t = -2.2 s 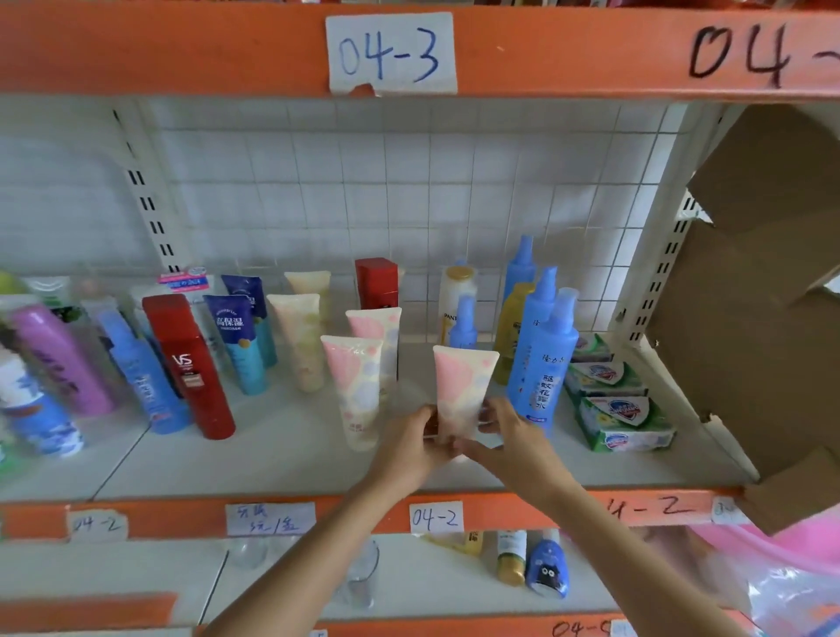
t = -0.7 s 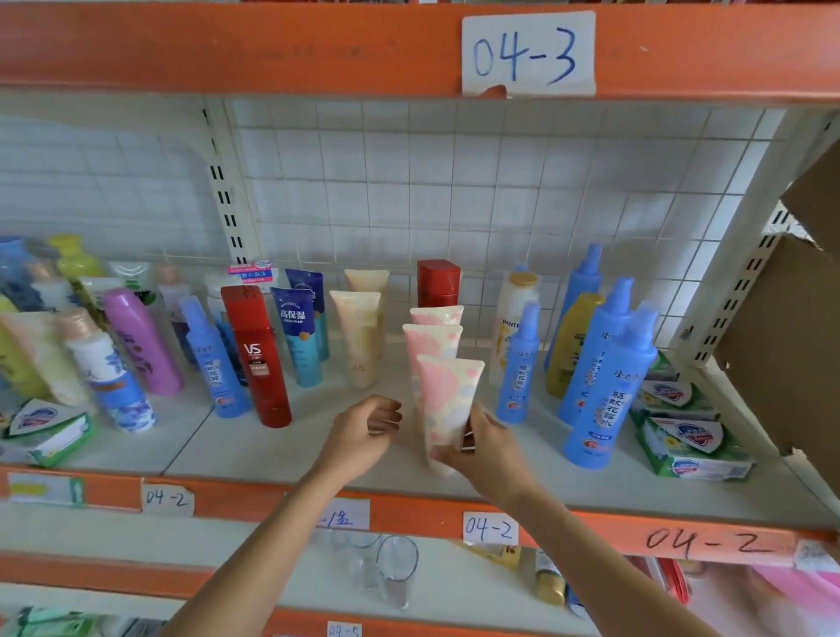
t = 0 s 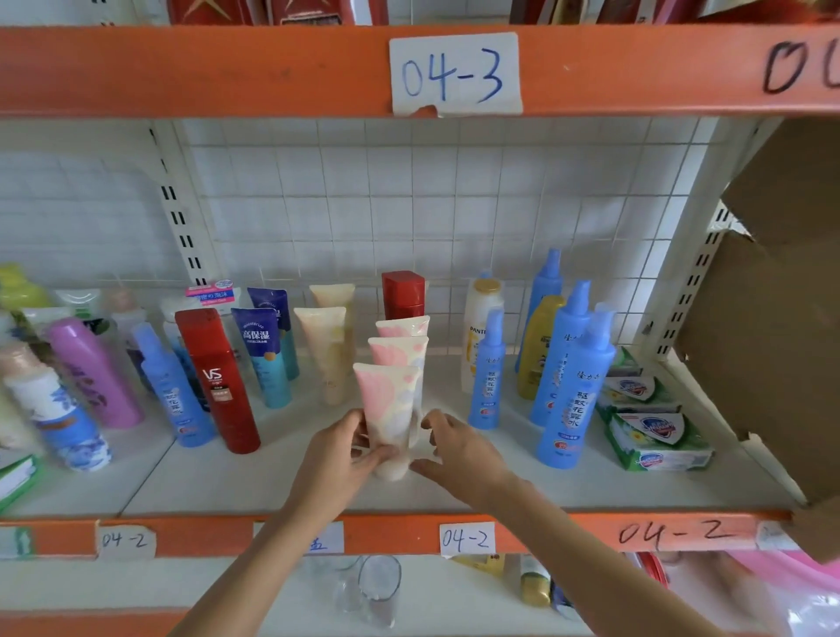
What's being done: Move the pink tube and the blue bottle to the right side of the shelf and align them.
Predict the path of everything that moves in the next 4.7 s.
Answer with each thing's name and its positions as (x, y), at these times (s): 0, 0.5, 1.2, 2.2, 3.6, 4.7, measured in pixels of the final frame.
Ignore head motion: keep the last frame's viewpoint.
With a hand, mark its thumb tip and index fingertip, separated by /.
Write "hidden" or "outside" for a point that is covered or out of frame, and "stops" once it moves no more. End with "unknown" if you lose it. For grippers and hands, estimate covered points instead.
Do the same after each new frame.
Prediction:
yellow shampoo bottle: (538, 347) (538, 347) (542, 342) (669, 327) (459, 333) (401, 352)
white Pantene bottle: (480, 328) (480, 328) (480, 328) (480, 328) (486, 320) (479, 271)
left hand: (405, 449)/(381, 426) (510, 401)/(495, 401) (503, 318)/(497, 298) (498, 319)/(497, 295) (479, 311)/(453, 292) (412, 318)/(404, 295)
right hand: (411, 458)/(425, 422) (611, 433)/(612, 444) (569, 293)/(542, 290) (678, 298)/(659, 277) (493, 271)/(477, 265) (478, 260)/(482, 219)

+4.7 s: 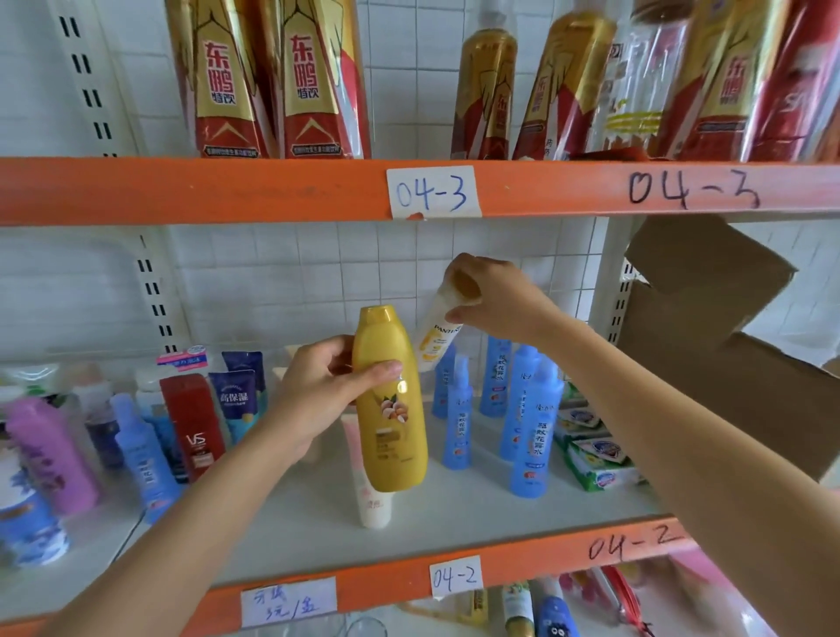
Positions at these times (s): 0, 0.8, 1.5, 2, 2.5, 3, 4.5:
yellow shampoo bottle: (390, 398) (283, 543) outside outside outside outside outside
white Pantene bottle: (444, 323) (394, 472) outside outside outside outside outside
left hand: (402, 367)/(389, 348) (303, 506)/(282, 470) outside outside outside outside outside
right hand: (448, 315)/(447, 282) (376, 460)/(381, 408) outside outside outside outside outside

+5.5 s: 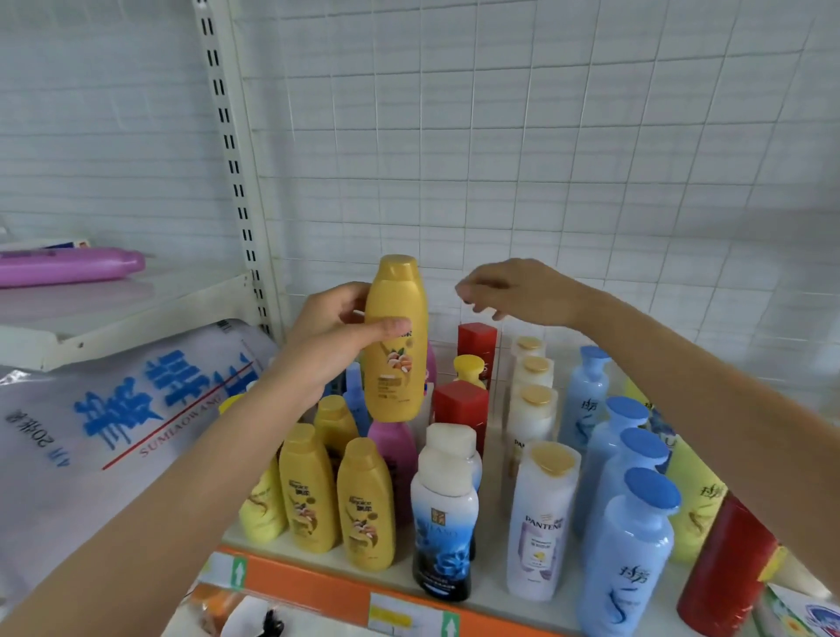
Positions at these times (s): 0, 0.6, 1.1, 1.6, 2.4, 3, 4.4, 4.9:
yellow shampoo bottle: (395, 339) (308, 345) (263, 435) (223, 310) (356, 364) (361, 381) (367, 388) (367, 388)
small blue spray bottle: (356, 397) (356, 397) (356, 397) (353, 385) (434, 254) (429, 289) (400, 305) (534, 327)
large blue spray bottle: (325, 372) (325, 372) (325, 372) (325, 372) (325, 372) (325, 372) (303, 351) (370, 276)
left hand: (414, 322)/(399, 291) (287, 338)/(289, 319) (292, 439)/(288, 387) (245, 288)/(238, 267) (364, 361)/(361, 334) (364, 379)/(373, 356) (324, 310)/(304, 316) (382, 182)/(370, 199)
right hand: (456, 289)/(456, 297) (295, 294)/(324, 273) (240, 376)/(270, 374) (343, 390)/(349, 374) (451, 223)/(466, 218) (446, 256)/(459, 253) (417, 266)/(432, 265) (569, 271)/(587, 271)

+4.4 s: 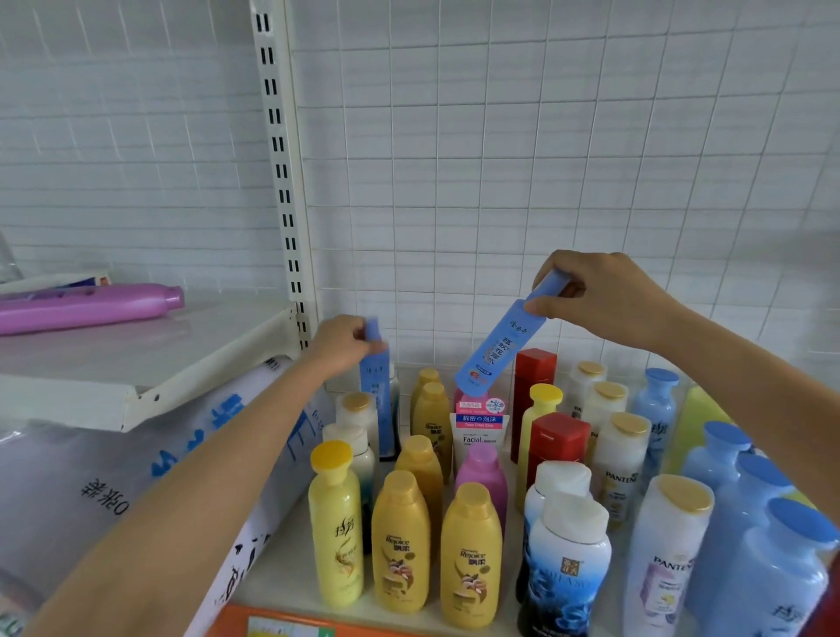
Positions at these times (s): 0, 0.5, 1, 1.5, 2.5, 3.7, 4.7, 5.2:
small blue spray bottle: (508, 339) (671, 357) outside hidden outside outside stops
large blue spray bottle: (377, 389) (512, 313) outside outside outside outside outside outside
left hand: (389, 343)/(369, 351) (516, 216)/(496, 233) outside outside outside outside outside outside
right hand: (526, 299)/(540, 297) (730, 304)/(747, 304) outside unknown

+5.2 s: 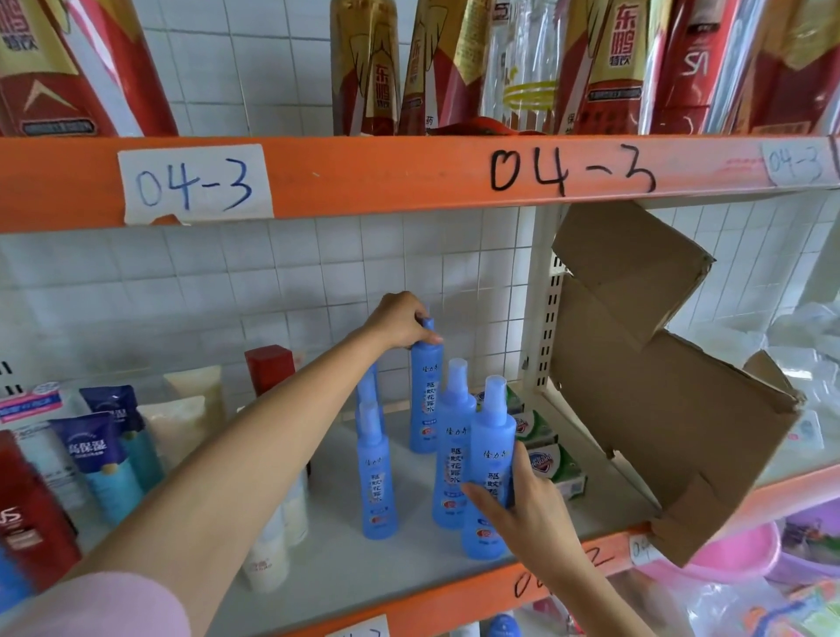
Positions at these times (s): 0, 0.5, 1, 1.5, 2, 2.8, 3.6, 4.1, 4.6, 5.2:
small blue spray bottle: (375, 474) (375, 474) (375, 474) (375, 474) (375, 474) (375, 474) (371, 439) (353, 454) stops
large blue spray bottle: (490, 470) (490, 471) (488, 471) (489, 470) (467, 450) (459, 438) stops
large blue spray bottle: (453, 447) (453, 447) (453, 447) (449, 439) (440, 414) (432, 405) stops
small blue spray bottle: hidden hidden hidden hidden hidden (363, 419) (364, 399) (357, 418) stops
small blue spray bottle: (8, 578) (8, 578) (8, 578) (8, 578) (8, 578) (8, 578) (8, 578) (8, 578) (8, 578) outside
left hand: (441, 341)/(423, 334) (448, 341)/(427, 339) (449, 330)/(436, 314) (457, 387)/(464, 365) (446, 367)/(453, 341) (367, 390)/(377, 367) (357, 381)/(370, 362) (233, 364)/(249, 354) outside outside
right hand: (462, 482)/(482, 441) (463, 483)/(484, 451) (462, 483)/(482, 449) (462, 482)/(482, 455) (444, 457)/(468, 440) (418, 473)/(449, 445) (362, 475)/(384, 457) (380, 495)/(393, 474) (193, 489)/(179, 481) outside

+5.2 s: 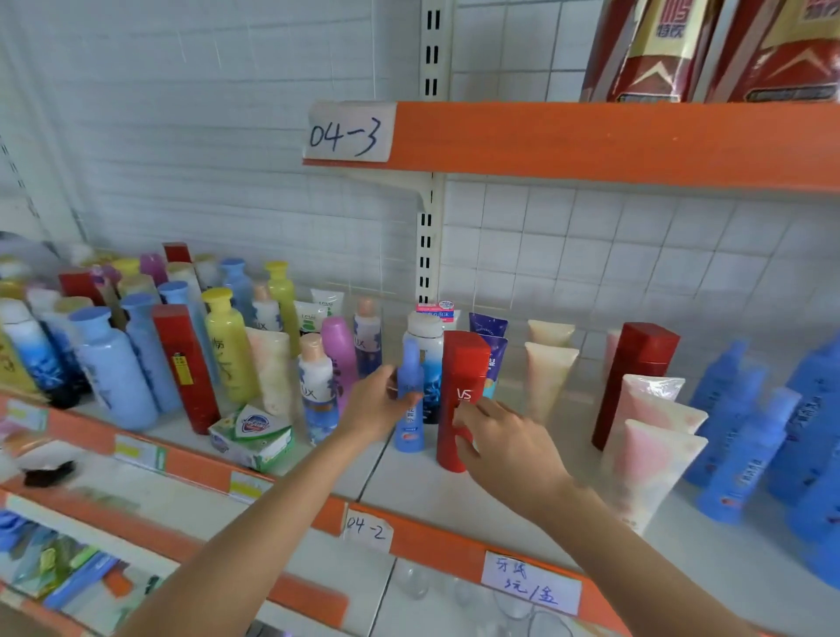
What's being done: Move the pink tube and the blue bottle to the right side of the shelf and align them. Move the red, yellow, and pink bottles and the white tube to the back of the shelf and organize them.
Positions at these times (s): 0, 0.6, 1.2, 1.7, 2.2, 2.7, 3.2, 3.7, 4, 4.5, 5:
pink patterned tube: (646, 475) (646, 475) (639, 484) (652, 486) (666, 490) (662, 491) (662, 491) (662, 491) (662, 491) (662, 491) hidden
small blue spray bottle: (409, 397) (551, 467) (775, 503) (764, 494) (780, 512) (780, 512) (780, 512) (780, 512) (780, 512) hidden hidden
red VS bottle: (461, 398) (461, 398) (461, 398) (461, 398) (461, 398) (461, 398) (464, 404) (464, 401) (426, 420) (168, 494) outside
red VS bottle: (633, 378) (633, 378) (633, 378) (633, 378) (633, 378) (631, 381) (677, 321) (688, 331) (638, 375) (301, 441) outside
left hand: (424, 390)/(404, 382) (544, 428)/(542, 431) (639, 510)/(619, 465) (655, 510)/(637, 469) (650, 501)/(626, 460) (571, 436)/(563, 405) (466, 391)/(435, 371) (493, 406)/(470, 373) (470, 420)/(433, 385) (202, 490)/(183, 443) outside
right hand: (457, 422)/(457, 413) (521, 500)/(553, 505) (744, 527)/(773, 523) (736, 524)/(778, 517) (710, 380)/(717, 364) (624, 359)/(648, 332) (679, 309)/(709, 264) (676, 334)/(708, 278) (614, 371)/(652, 300) (280, 415)/(310, 342) outside

